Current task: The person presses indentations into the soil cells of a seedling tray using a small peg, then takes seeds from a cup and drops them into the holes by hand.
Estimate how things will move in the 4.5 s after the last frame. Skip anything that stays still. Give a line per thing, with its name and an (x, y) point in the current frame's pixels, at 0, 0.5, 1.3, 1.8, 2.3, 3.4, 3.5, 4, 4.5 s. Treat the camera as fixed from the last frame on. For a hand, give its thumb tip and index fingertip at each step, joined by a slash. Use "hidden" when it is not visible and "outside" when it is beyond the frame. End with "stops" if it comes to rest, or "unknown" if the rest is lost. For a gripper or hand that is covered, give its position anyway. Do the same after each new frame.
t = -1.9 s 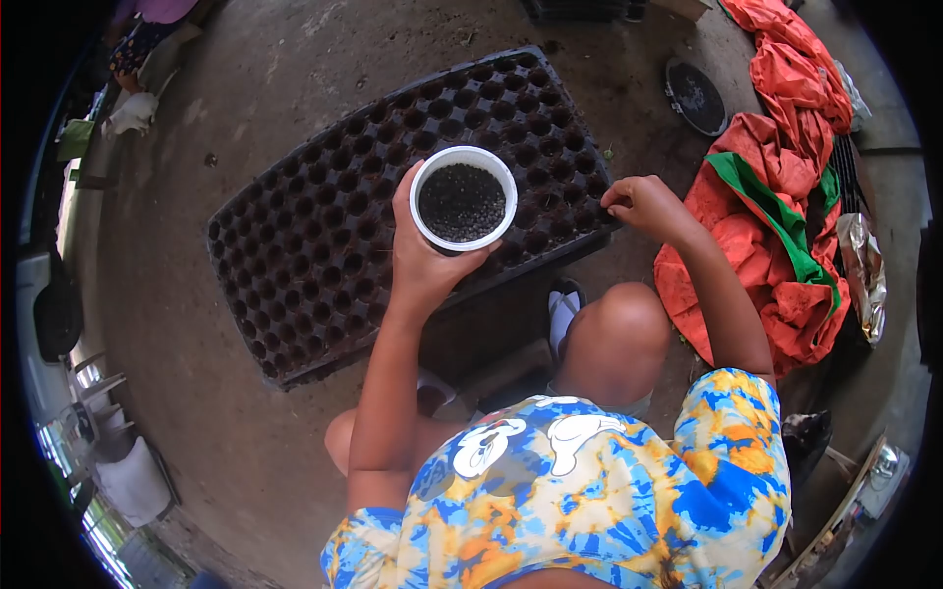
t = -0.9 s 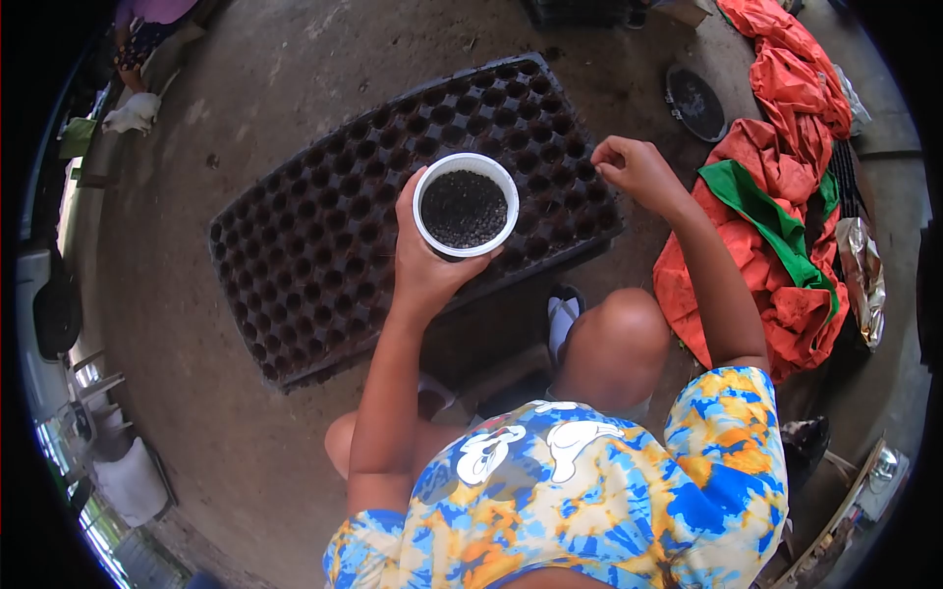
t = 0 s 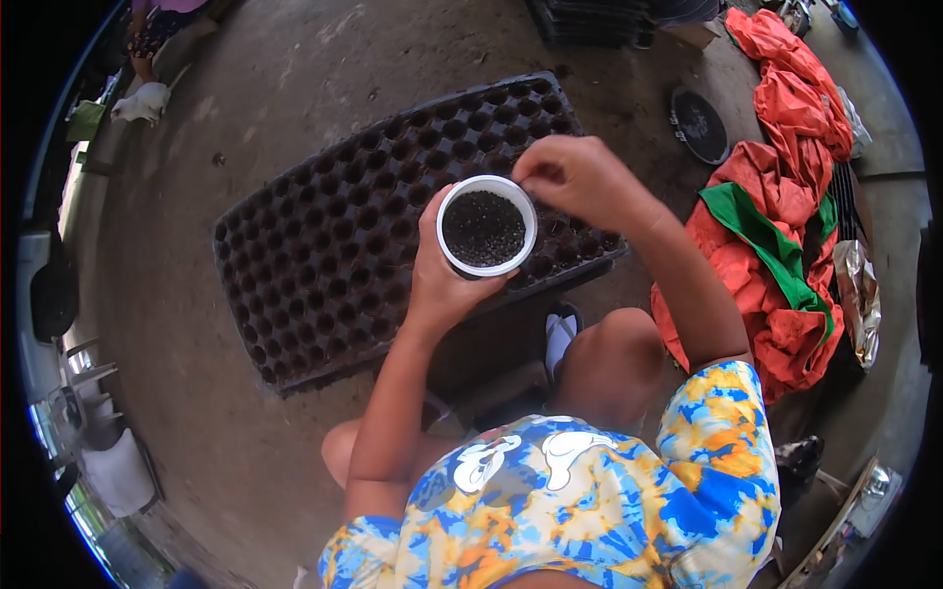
white plastic cup of seeds: (486, 227) (484, 224) (480, 224) (482, 224) (472, 220) stops
right hand: (534, 185)/(524, 177) (571, 139)/(564, 130) (552, 147)/(544, 140) (504, 215)/(495, 211) (519, 130)/(511, 125) (466, 234)/(456, 227) (466, 225)/(456, 217) (534, 117)/(533, 114) (483, 244)/(465, 233)

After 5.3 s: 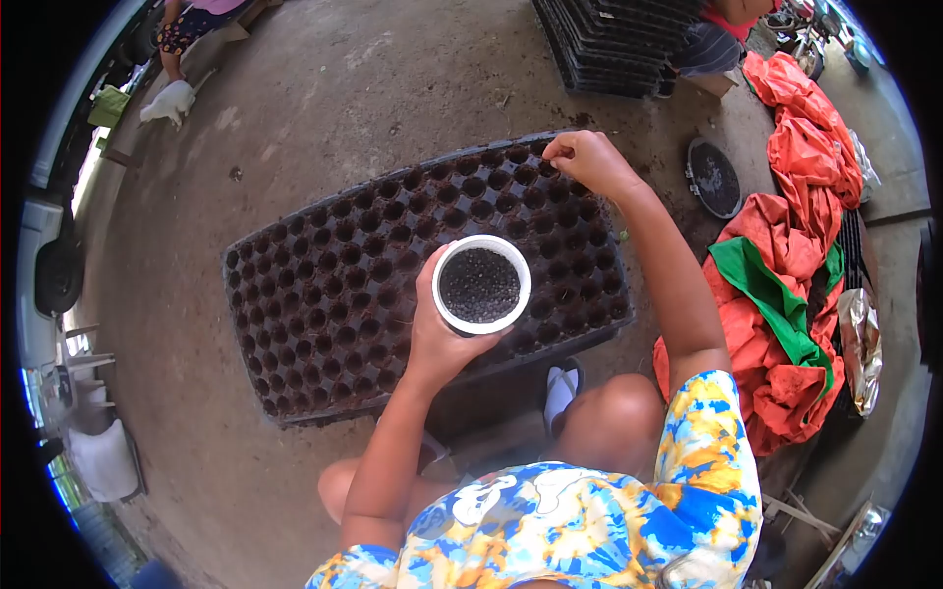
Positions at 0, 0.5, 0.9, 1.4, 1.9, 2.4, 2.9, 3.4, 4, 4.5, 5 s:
right hand: (555, 162)/(547, 154) (507, 229)/(502, 221) (473, 289)/(466, 282) (547, 140)/(540, 137) (562, 140)/(562, 135) (561, 141)/(563, 137) (572, 156)/(569, 153) (559, 158)/(549, 156) (492, 292)/(478, 287) (578, 157)/(572, 154) (578, 162)/(572, 155)

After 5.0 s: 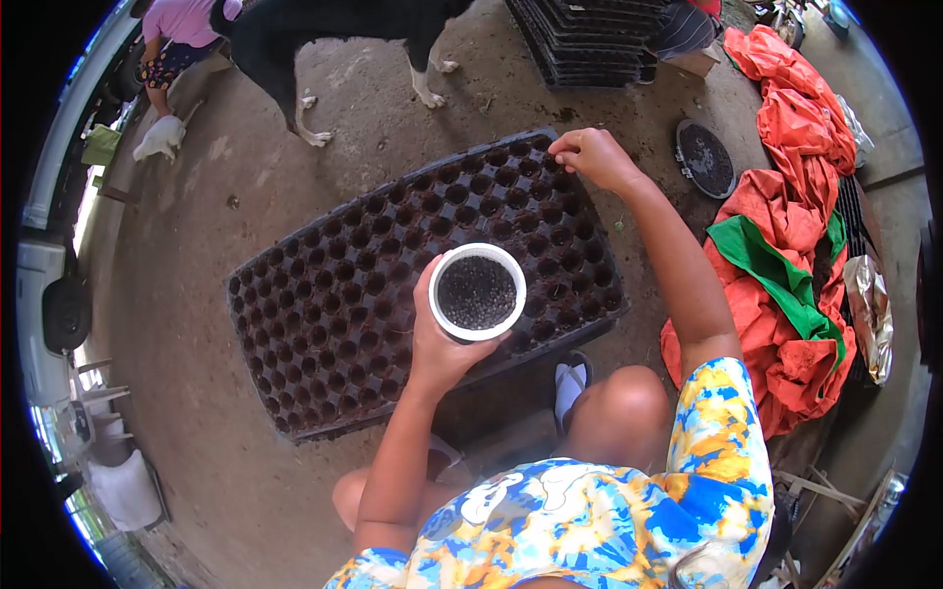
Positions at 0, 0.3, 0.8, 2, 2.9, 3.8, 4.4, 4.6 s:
white plastic cup of seeds: (477, 293) (475, 293) (485, 295) (490, 298) (478, 294) (425, 297) (349, 298) (345, 295)
left hand: (504, 335)/(440, 257) (502, 335)/(438, 258) (516, 339)/(449, 258) (518, 344)/(452, 261) (508, 338)/(441, 258) (465, 335)/(383, 262) (392, 331)/(310, 277) (389, 324)/(308, 274)
right hand: (558, 158)/(551, 152) (557, 155)/(548, 150) (523, 240)/(515, 229) (497, 324)/(479, 313) (577, 205)/(570, 195) (447, 286)/(437, 278) (400, 174)/(397, 170) (417, 170)/(413, 166)

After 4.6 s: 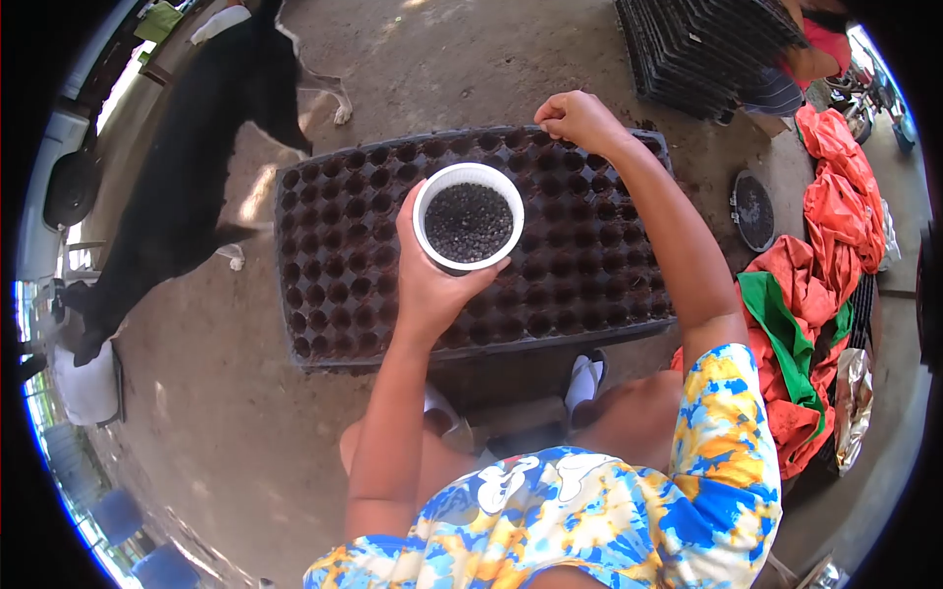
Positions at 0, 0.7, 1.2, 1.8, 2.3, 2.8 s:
white plastic cup of seeds: (467, 218) (479, 214) (496, 220) (484, 209) (481, 211) hidden
left hand: (506, 263)/(428, 182) (516, 259)/(442, 179) (532, 262)/(457, 181) (521, 256)/(444, 176) (520, 257)/(441, 175) unknown
right hand: (544, 125)/(539, 120) (549, 149)/(549, 143) (487, 236)/(482, 232) (556, 156)/(546, 147) (553, 160)/(546, 151) (552, 171)/(547, 160)

